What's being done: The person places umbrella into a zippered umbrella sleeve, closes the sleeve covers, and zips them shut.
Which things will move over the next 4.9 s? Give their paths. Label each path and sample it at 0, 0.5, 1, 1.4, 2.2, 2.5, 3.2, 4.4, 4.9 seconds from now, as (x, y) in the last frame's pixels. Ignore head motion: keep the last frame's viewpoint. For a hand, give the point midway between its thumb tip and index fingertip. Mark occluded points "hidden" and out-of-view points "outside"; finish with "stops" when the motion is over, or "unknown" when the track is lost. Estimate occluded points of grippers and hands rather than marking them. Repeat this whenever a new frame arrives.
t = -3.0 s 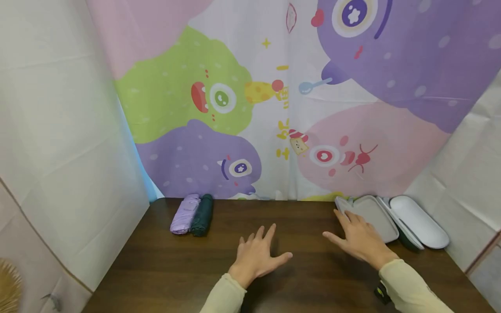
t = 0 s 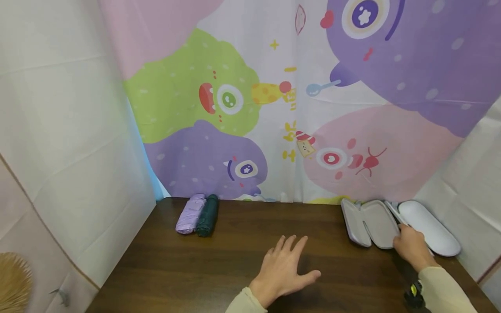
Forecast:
lilac zippered umbrella case with grey lining: (370, 223) (367, 223) (357, 225) (349, 231) (339, 236) (335, 238) (329, 244) (327, 248) (322, 251)
left hand: (308, 248) (304, 238) (304, 229) (307, 227) (305, 231) (304, 231) (300, 237) (297, 239) (293, 240)
right hand: (390, 229) (385, 230) (374, 232) (366, 235) (356, 241) (353, 244) (347, 249) (340, 228) (333, 234)

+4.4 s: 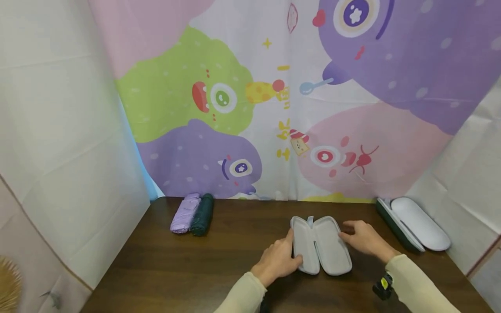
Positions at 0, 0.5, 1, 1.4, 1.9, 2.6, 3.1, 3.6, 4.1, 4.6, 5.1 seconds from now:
lilac zippered umbrella case with grey lining: (320, 245) (315, 248) (304, 255) (298, 259) (291, 262) (286, 266) stops
left hand: (292, 237) (288, 238) (276, 236) (270, 240) (263, 243) (258, 246) (256, 247) (255, 244) (240, 232) (222, 223) (207, 211)
right hand: (334, 225) (328, 232) (318, 238) (313, 244) (308, 248) (303, 253) stops

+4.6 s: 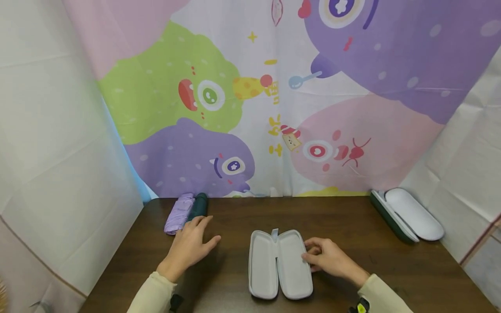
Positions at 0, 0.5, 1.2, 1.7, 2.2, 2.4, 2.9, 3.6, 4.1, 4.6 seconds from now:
left hand: (216, 223) (200, 211) (180, 198) (174, 206) (174, 216) stops

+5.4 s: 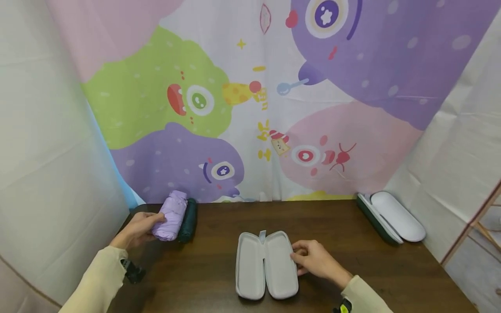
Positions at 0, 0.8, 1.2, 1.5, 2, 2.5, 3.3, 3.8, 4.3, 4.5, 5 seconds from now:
folded lilac umbrella: (170, 217) (190, 221) (202, 227) (207, 230) (216, 235) (226, 244) (236, 252) (242, 257) (247, 262) (247, 262) (248, 258)
left hand: (168, 215) (186, 221) (199, 227) (203, 230) (211, 235) (221, 242) (231, 249) (237, 255) (241, 260) (240, 258) (239, 253)

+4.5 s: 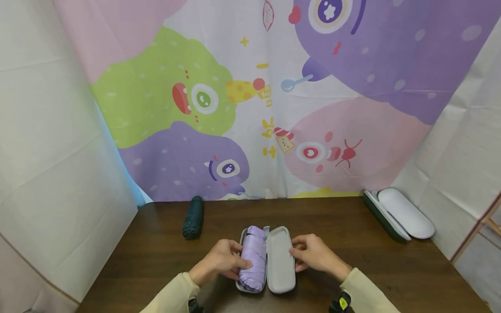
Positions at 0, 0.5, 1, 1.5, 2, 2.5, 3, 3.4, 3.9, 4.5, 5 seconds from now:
left hand: (246, 254) (245, 249) (242, 259) (243, 264) (245, 263) (239, 251) (240, 252) (240, 252) (242, 253) (244, 254) (244, 256)

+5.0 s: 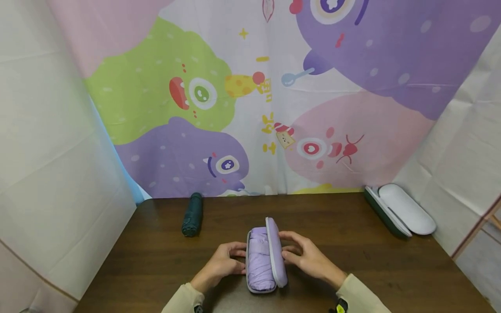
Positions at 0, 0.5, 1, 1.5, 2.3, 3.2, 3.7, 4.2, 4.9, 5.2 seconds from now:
left hand: (244, 253) (246, 253) (247, 253) (247, 253) (247, 252) (255, 237) (260, 248) stops
right hand: (276, 240) (272, 242) (270, 249) (267, 252) (264, 253) (262, 253) (263, 253) (267, 249) (273, 242) (273, 244)

